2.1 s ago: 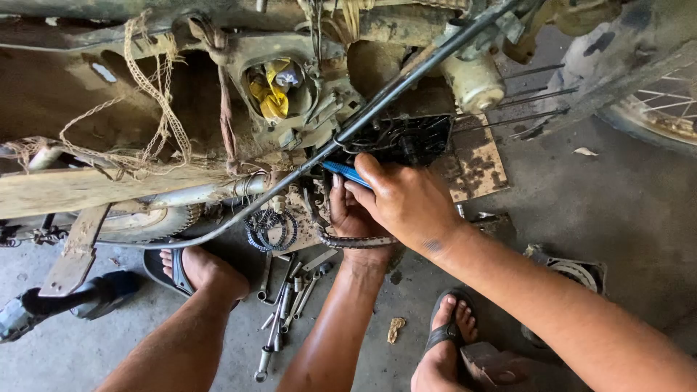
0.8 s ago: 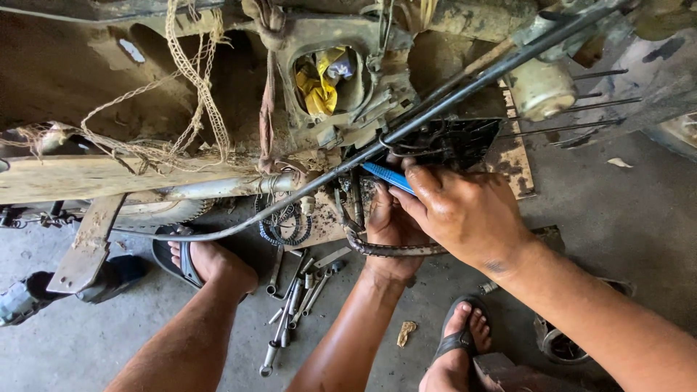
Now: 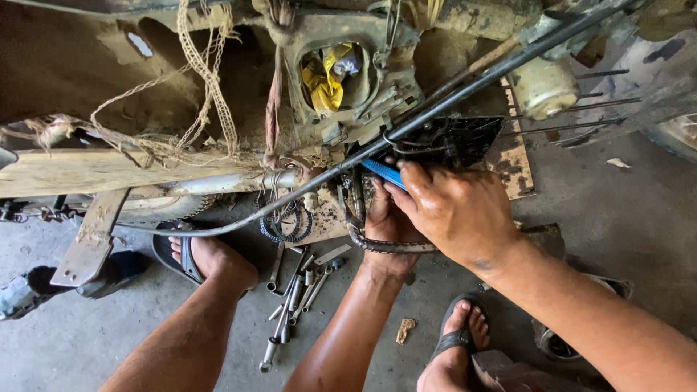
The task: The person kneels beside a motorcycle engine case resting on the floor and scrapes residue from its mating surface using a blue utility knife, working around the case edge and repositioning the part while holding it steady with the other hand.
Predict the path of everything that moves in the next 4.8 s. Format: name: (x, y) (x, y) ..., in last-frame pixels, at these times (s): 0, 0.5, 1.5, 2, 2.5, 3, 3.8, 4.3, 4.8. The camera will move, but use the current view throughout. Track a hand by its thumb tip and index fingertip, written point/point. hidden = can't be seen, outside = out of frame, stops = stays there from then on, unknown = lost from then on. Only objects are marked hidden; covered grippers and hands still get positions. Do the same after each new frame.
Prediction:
blue utility knife: (393, 177) (386, 176) (389, 179) (382, 180) (385, 179) (393, 182) (381, 177) (377, 180) (417, 175)
left hand: (374, 184)/(396, 164) (366, 184)/(403, 165) (371, 184)/(402, 167) (366, 190)/(397, 169) (368, 189)/(405, 170) (375, 186)/(406, 167) (367, 189)/(401, 171) (360, 188)/(400, 168) (393, 176)/(409, 163)
right hand: (394, 188)/(405, 167) (382, 187)/(397, 176) (391, 195)/(399, 170) (384, 194)/(396, 177) (392, 194)/(402, 177) (396, 192)/(407, 176) (386, 189)/(399, 173) (380, 193)/(385, 169) (417, 188)/(439, 180)

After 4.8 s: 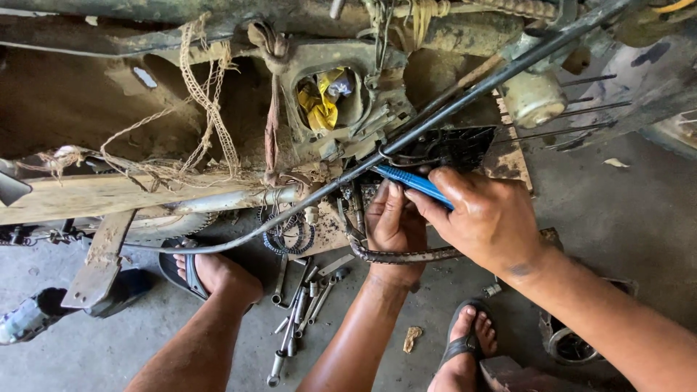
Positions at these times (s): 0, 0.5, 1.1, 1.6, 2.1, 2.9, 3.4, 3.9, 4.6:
blue utility knife: (416, 183) (417, 186) (420, 182) (421, 180) (412, 194) (417, 186) (405, 187) (407, 179) (385, 198)
left hand: (392, 185)/(408, 171) (383, 187)/(400, 178) (384, 192)/(374, 177) (410, 200)/(352, 174) (417, 208)/(349, 184) (374, 197)/(394, 190) (372, 195)/(390, 182) (372, 184)/(387, 179) (360, 203)/(391, 188)
right hand: (416, 196)/(438, 187) (407, 198)/(424, 188) (413, 191)/(423, 186) (411, 191)/(423, 183) (410, 208)/(430, 196) (416, 199)/(424, 183) (402, 195)/(407, 195) (401, 185)/(413, 192) (398, 219)/(397, 182)

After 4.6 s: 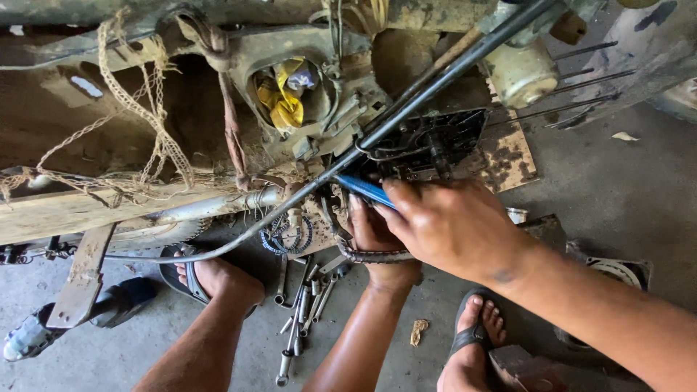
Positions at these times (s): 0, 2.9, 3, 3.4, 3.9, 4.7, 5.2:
blue utility knife: (375, 194) hidden hidden (343, 239) (448, 168) (438, 99) (439, 101)
left hand: (350, 200)/(382, 182) (150, 189)/(145, 177) (184, 152)/(180, 139) (296, 161)/(297, 138) (409, 204)/(396, 193) (405, 128)/(404, 116) (433, 102)/(434, 103)

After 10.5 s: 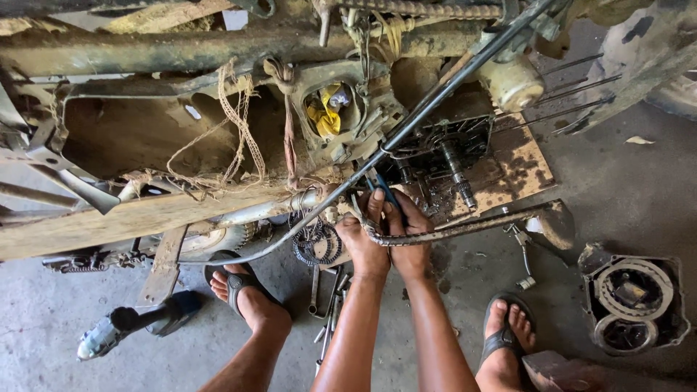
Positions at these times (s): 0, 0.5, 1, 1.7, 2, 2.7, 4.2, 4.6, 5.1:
blue utility knife: (384, 192) (386, 194) (386, 192) (388, 189) (386, 185) (406, 219) (384, 195) stops
left hand: (382, 194)/(385, 205) (382, 197)/(386, 202) (385, 198)/(385, 201) (382, 192)/(388, 201) (378, 188)/(378, 188) (371, 193)/(381, 199) stops
right hand: (389, 203)/(381, 194) (391, 206)/(386, 196) (392, 206)/(386, 195) (392, 200)/(387, 187) (393, 195)/(386, 188) (414, 229)/(410, 219) (393, 209)/(389, 196) stops

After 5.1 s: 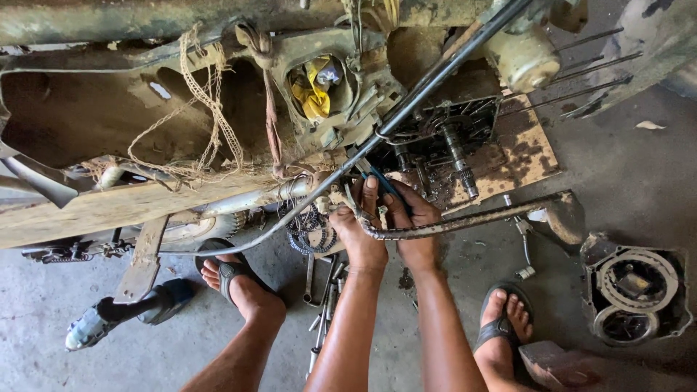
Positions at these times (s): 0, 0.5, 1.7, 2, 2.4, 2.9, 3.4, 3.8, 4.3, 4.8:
left hand: (373, 184)/(376, 183) (374, 183)/(379, 191) (373, 184)/(378, 191) (370, 184)/(376, 198) (371, 182)/(376, 192) (375, 181)/(382, 193) (377, 181)/(381, 184) (381, 180)/(387, 182) (385, 181)/(388, 187) (377, 181)/(383, 192)

